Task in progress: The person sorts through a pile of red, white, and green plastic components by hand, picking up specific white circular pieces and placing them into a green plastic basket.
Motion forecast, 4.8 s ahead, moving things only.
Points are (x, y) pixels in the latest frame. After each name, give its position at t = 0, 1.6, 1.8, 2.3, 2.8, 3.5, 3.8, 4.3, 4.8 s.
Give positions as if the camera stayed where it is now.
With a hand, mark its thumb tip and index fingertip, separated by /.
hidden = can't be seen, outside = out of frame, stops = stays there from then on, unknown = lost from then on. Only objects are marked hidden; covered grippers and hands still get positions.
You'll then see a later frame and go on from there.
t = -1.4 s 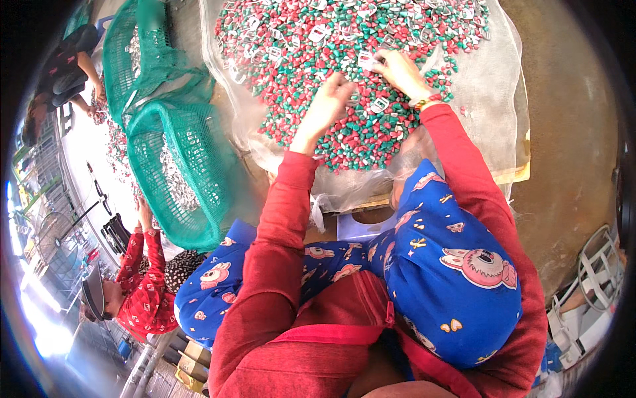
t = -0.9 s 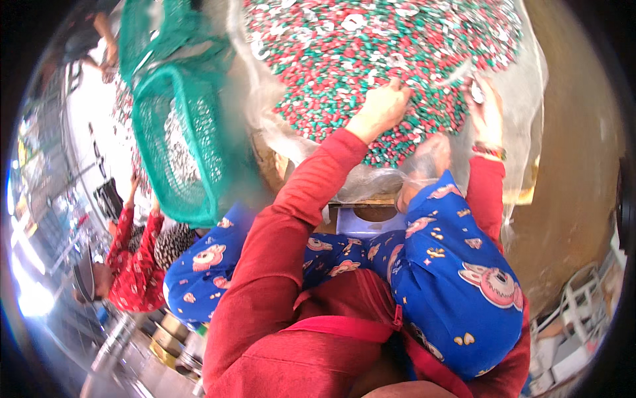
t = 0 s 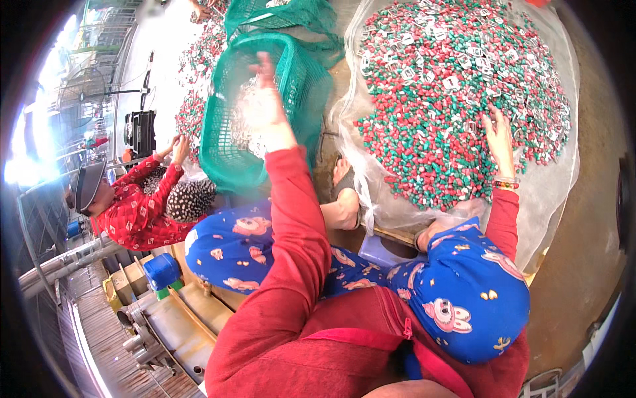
bunch of silver-white buckles: hidden hidden hidden hidden (401, 130) (402, 117) (400, 110) (397, 99) (402, 102)
bunch of silver-white buckles: hidden hidden hidden hidden hidden (478, 158) (470, 124) (470, 132) (470, 139)
left hand: (233, 92)/(254, 59) (451, 131)/(454, 126) (447, 129)/(450, 126) (428, 122)/(408, 114) (409, 118)/(409, 121) (406, 101)/(413, 108) (420, 111)/(412, 107) (403, 85)/(405, 79) (405, 83)/(414, 88)
right hand: (484, 116)/(490, 104) (466, 149)/(457, 135) (473, 129)/(463, 114) (460, 150)/(476, 124) (448, 160)/(456, 149) (491, 152)/(484, 150) (459, 119)/(463, 120) (430, 124)/(444, 122) (477, 124)/(459, 116)

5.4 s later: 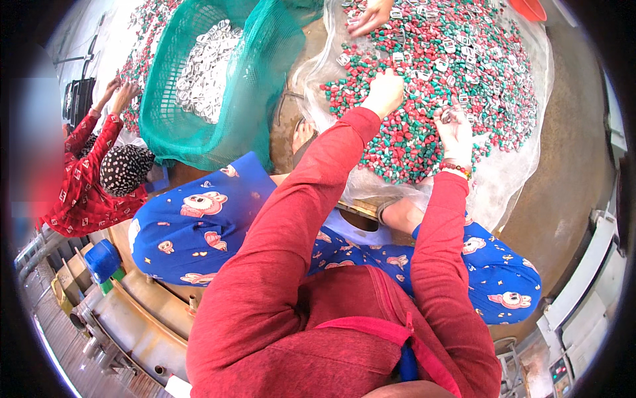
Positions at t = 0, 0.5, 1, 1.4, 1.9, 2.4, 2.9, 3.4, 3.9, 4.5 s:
bunch of silver-white buckles: (390, 88) (393, 100) (165, 58) hidden hidden hidden hidden hidden hidden hidden
bunch of silver-white buckles: (448, 116) (402, 82) hidden hidden hidden hidden hidden hidden hidden hidden
bunch of silver-white buckles: hidden hidden hidden (380, 53) (430, 81) (412, 102) (429, 64) (351, 63) (345, 55) (345, 58)
left hand: (402, 92)/(393, 84) (385, 83)/(394, 80) (163, 60)/(162, 55) (367, 50)/(362, 38) (427, 86)/(428, 75) (409, 103)/(405, 98) (399, 64)/(390, 54) (313, 79)/(318, 81) (333, 53)/(328, 56) (338, 61)/(333, 64)
right hand: (454, 108)/(453, 98) (401, 89)/(408, 74) (340, 62)/(345, 50) (390, 54)/(388, 50) (434, 81)/(430, 73) (418, 103)/(415, 99) (431, 68)/(428, 65) (358, 62)/(356, 61) (348, 53)/(349, 51) (351, 55)/(345, 51)

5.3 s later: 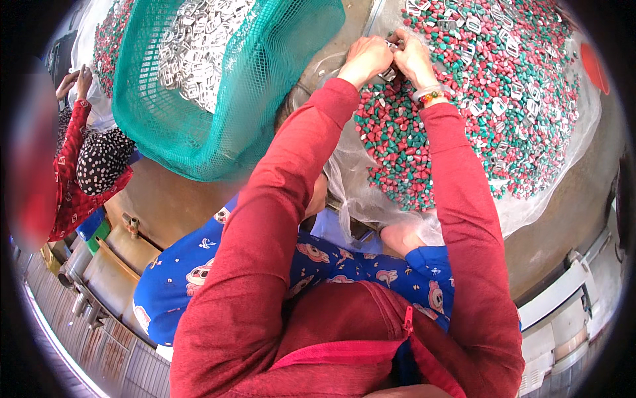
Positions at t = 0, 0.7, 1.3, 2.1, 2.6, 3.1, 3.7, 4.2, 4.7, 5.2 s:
bunch of silver-white buckles: (392, 46) (418, 59) (412, 61) (406, 62) (397, 63) (381, 57) (380, 58) (381, 58) (383, 57) (375, 59)
left hand: (387, 49)/(379, 53) (404, 64)/(405, 46) (429, 117)/(424, 113) (399, 66)/(395, 62) (361, 64)/(363, 61) (372, 68)/(371, 69) (371, 60)/(360, 55) (378, 66)/(364, 59) (369, 70)/(364, 64) (369, 60)/(371, 61)
right hand: (395, 48)/(391, 38) (434, 61)/(421, 44) (511, 128)/(508, 104) (414, 60)/(404, 59) (406, 61)/(398, 62) (388, 51)/(391, 54) (383, 53)/(388, 55) (380, 59)/(384, 54) (392, 55)/(386, 52) (387, 58)/(385, 47)

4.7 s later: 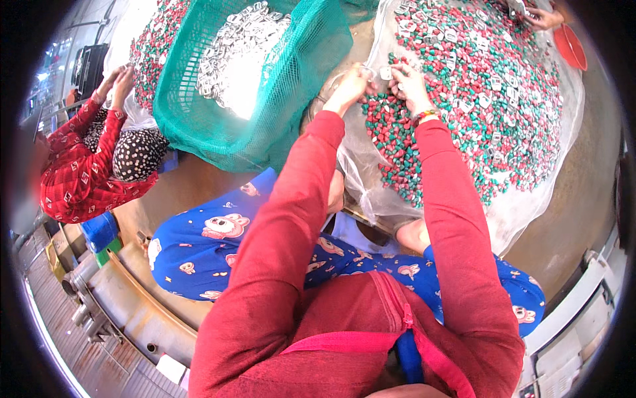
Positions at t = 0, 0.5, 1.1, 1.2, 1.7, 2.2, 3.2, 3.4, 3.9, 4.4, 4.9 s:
left hand: (375, 83)/(370, 80) (374, 73)/(376, 75) (379, 74)/(371, 74) (381, 74)/(373, 76) (381, 81)/(374, 74) (388, 82)/(382, 73) (436, 86)/(432, 92) (437, 88)/(437, 96) (385, 88)/(380, 87) (259, 31)/(273, 31) (349, 96)/(346, 93)
right hand: (393, 70)/(388, 69) (389, 72)/(387, 65) (392, 68)/(390, 67) (394, 67)/(392, 65) (388, 68)/(386, 66) (391, 70)/(389, 69) (440, 103)/(441, 91) (444, 102)/(444, 94) (458, 115)/(451, 110) outside (494, 114)/(493, 99)

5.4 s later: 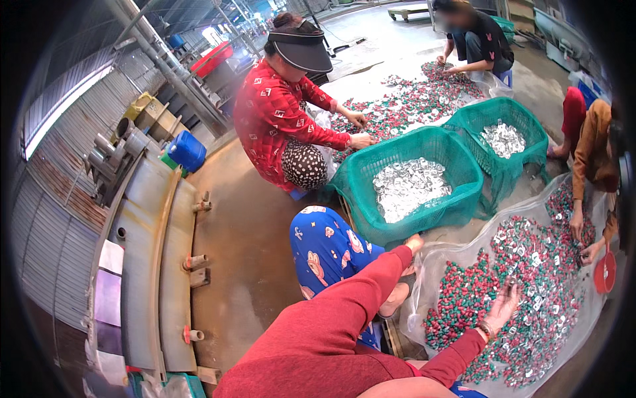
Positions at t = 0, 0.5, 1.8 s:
left hand: (423, 240)/(420, 242) (435, 270)/(452, 257) (482, 289)/(488, 280)
right hand: (516, 286)/(516, 281) (508, 273)/(511, 264) (507, 288)/(505, 284)

